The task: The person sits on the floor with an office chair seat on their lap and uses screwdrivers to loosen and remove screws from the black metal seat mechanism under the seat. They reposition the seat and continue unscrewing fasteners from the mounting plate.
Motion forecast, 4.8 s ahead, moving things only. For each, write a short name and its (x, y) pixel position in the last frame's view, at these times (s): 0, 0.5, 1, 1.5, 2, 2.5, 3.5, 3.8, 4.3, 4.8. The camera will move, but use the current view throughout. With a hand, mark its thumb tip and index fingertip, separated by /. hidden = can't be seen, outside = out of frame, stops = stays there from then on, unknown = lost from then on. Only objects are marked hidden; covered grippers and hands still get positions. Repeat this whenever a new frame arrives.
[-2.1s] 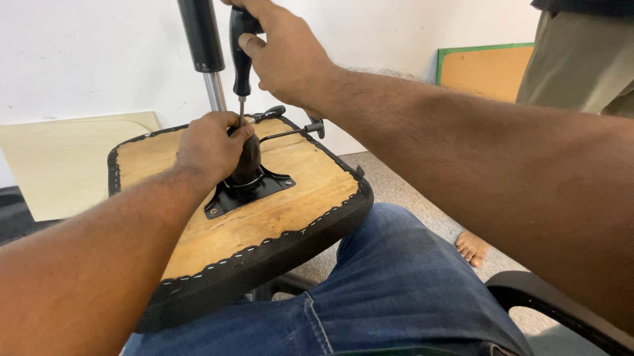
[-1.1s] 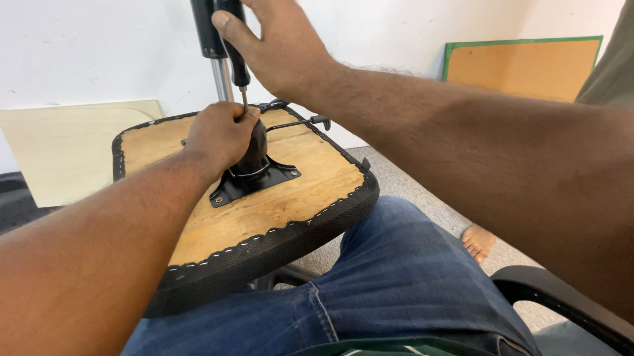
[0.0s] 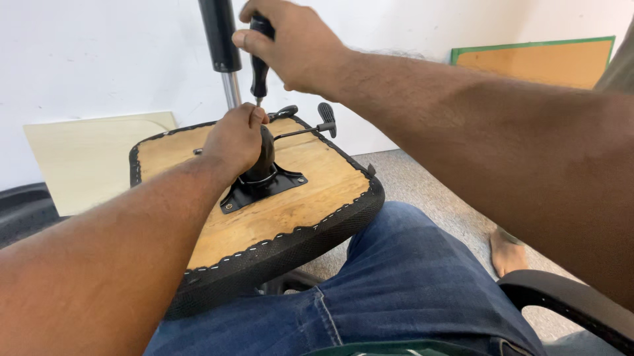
large black-handled screwdriver: (260, 71) (246, 73) (253, 68) (251, 73) (255, 73) (245, 64) (245, 68) (241, 74) (241, 74) (249, 78)
left hand: (258, 111)/(257, 124) (255, 106)/(257, 121) (259, 104)/(255, 117) (264, 102)/(257, 99) (268, 82)/(256, 75) (251, 79)/(249, 69) (257, 73)/(241, 59) (254, 82)/(233, 59) (241, 72)/(218, 50) (246, 77)/(222, 40)
right hand: (239, 43)/(235, 11) (239, 38)/outside (254, 49)/(244, 26) (244, 40)/(249, 18) (240, 43)/(227, 24) (241, 30)/outside (236, 60)/(229, 43) (237, 65)/(223, 34) (230, 58)/(198, 19) (241, 50)/(230, 15)

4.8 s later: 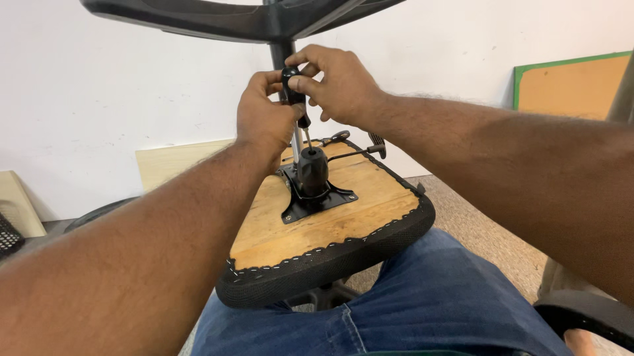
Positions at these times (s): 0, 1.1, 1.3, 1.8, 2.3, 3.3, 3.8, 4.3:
large black-handled screwdriver: (299, 107) (308, 101) (308, 101) (319, 95) (312, 104) (318, 102) (306, 104) (308, 104)
left hand: (297, 106)/(279, 76) (288, 264)/(275, 241) (290, 264)/(278, 244) (286, 260)/(273, 237) stops
right hand: (294, 84)/(286, 56) (308, 72)/(292, 57) (304, 78)/(304, 58) (325, 68)/(304, 55) (299, 88)/(316, 75) (316, 78)/(328, 73) (295, 91)/(309, 78) (312, 85)/(301, 71)

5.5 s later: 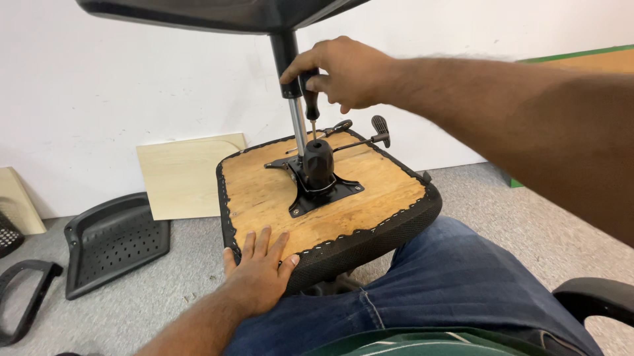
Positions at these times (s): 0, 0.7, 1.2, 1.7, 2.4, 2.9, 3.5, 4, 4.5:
large black-handled screwdriver: (311, 103) (332, 101) (327, 98) (329, 100) (320, 102) (326, 99) (326, 93) (325, 97) (338, 97)
left hand: (294, 257)/(284, 231) (294, 256)/(283, 231) (293, 255)/(283, 230) (300, 246)/(285, 227) (294, 240)/(315, 184) (311, 231)/(312, 162) (308, 226)/(311, 200) (332, 164)/(304, 141) (332, 155)/(316, 138)
right hand: (311, 87)/(293, 75) (328, 82)/(343, 69) (312, 79)/(330, 70) (316, 79)/(325, 58) (304, 84)/(312, 73) (314, 89)/(324, 67) (323, 75)/(335, 69) (320, 87)/(334, 67) (331, 72)/(341, 58)

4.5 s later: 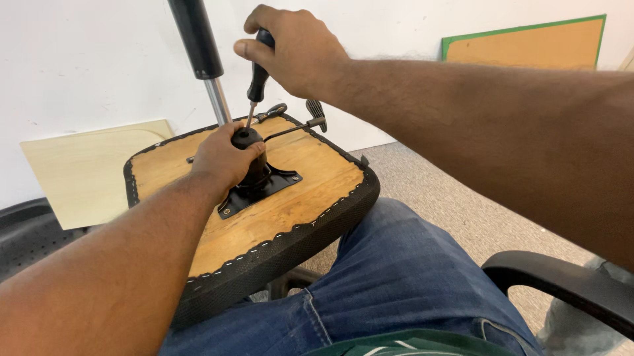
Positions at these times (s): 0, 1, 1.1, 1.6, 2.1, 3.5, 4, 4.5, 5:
large black-handled screwdriver: (258, 81) (291, 117) (301, 123) (378, 55) (296, 104) (237, 71) (266, 104) (290, 130) (290, 108)
left hand: (263, 149)/(244, 129) (256, 154)/(240, 126) (256, 153)/(240, 126) (259, 158)/(243, 126) (258, 167)/(246, 127) (248, 173)/(238, 128) (250, 173)/(241, 133) (269, 145)/(255, 112) (281, 142)/(260, 128)
right hand: (243, 50)/(255, 32) (324, 126)/(327, 116) (333, 130)/(338, 122) (316, 58)/(313, 70) (286, 85)/(291, 80) (234, 70)/(245, 66) (220, 83)/(224, 71) (284, 139)/(299, 148) (304, 108)/(304, 100)

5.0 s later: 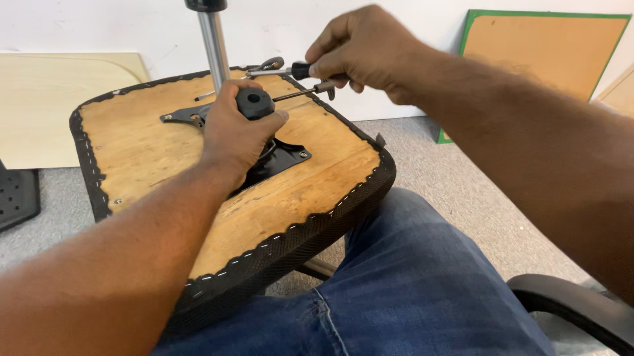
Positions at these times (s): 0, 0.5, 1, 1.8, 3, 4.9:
large black-handled screwdriver: (302, 71) (308, 42) (267, 27) (264, 29) (263, 27) (239, 29)
left hand: (286, 117)/(259, 94) (291, 88)/(279, 106) (280, 63)/(275, 114) (279, 64)/(273, 110) (276, 64)/(274, 114) (276, 59)/(275, 109)
right hand: (321, 75)/(320, 62) (324, 36)/(331, 29) outside outside outside outside

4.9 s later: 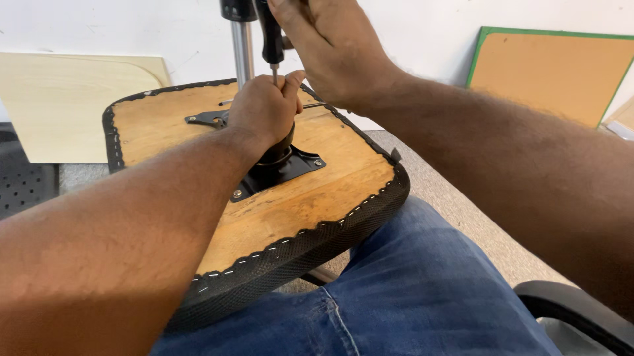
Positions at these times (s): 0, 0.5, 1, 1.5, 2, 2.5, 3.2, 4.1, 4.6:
large black-handled screwdriver: (272, 44) (280, 38) (285, 47) (366, 135) (320, 77) (360, 43) (302, 59) (331, 30) (339, 128)
left hand: (300, 72)/(294, 118) (301, 76)/(293, 120) (303, 82)/(294, 125) (311, 128)/(289, 82) (311, 144)/(295, 112) (313, 145)/(288, 113) (305, 138)/(291, 103) (310, 138)/(289, 112) (202, 96)/(208, 103)
right hand: outside/(267, 12) (277, 5)/(291, 21) (272, 12)/(282, 11) (388, 145)/(383, 129) (329, 55)/(335, 57) (333, 56)/(337, 50) (275, 89)/(283, 67) (293, 70)/(293, 50) (314, 139)/(315, 124)

